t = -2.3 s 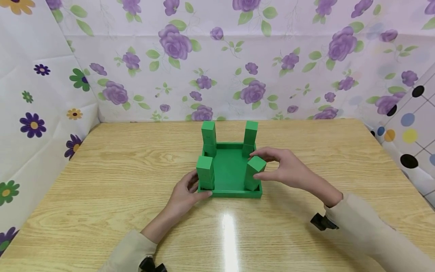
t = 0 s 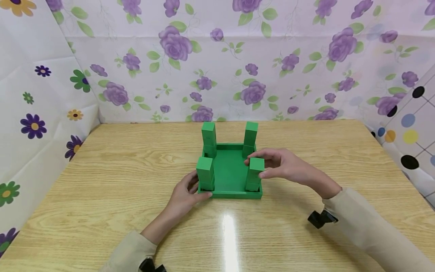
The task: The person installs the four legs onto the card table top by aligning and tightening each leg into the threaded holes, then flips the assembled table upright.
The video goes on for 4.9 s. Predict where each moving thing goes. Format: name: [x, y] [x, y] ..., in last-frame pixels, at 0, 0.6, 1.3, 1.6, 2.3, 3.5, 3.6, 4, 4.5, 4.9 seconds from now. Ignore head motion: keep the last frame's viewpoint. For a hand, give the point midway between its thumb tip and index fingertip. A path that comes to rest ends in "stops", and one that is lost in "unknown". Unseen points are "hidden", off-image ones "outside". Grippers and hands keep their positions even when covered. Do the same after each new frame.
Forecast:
green square table leg: [255, 175] [255, 175] [255, 174] [255, 174] [255, 174] [249, 143] [250, 136] [255, 121] stops
green square table top: [230, 172] [230, 172] [230, 172] [230, 172] [230, 171] [227, 157] [228, 154] [228, 152] [232, 158] [232, 158]
left hand: [205, 180] [205, 179] [200, 179] [202, 180] [206, 181] [203, 165] [202, 161] [198, 148] [201, 147] [201, 144]
right hand: [249, 166] [249, 167] [259, 176] [259, 176] [248, 179] [252, 158] [253, 153] [254, 149] [258, 150] [258, 143]

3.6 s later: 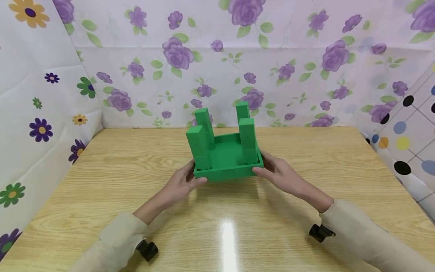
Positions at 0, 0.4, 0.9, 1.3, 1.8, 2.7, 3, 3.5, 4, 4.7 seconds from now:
green square table leg: [248, 141] [253, 127] [252, 127] [252, 126] [250, 125] [250, 125] [249, 124] hidden hidden hidden
green square table top: [227, 157] [227, 155] [231, 162] [231, 162] [231, 161] [231, 161] [231, 161] [233, 143] [232, 137] [232, 146]
left hand: [202, 165] [198, 151] [201, 151] [201, 148] [199, 150] [198, 158] [199, 157] [196, 137] [197, 128] [200, 139]
right hand: [251, 156] [252, 153] [255, 154] [256, 147] [255, 146] [255, 157] [255, 156] [263, 134] [260, 126] [255, 137]

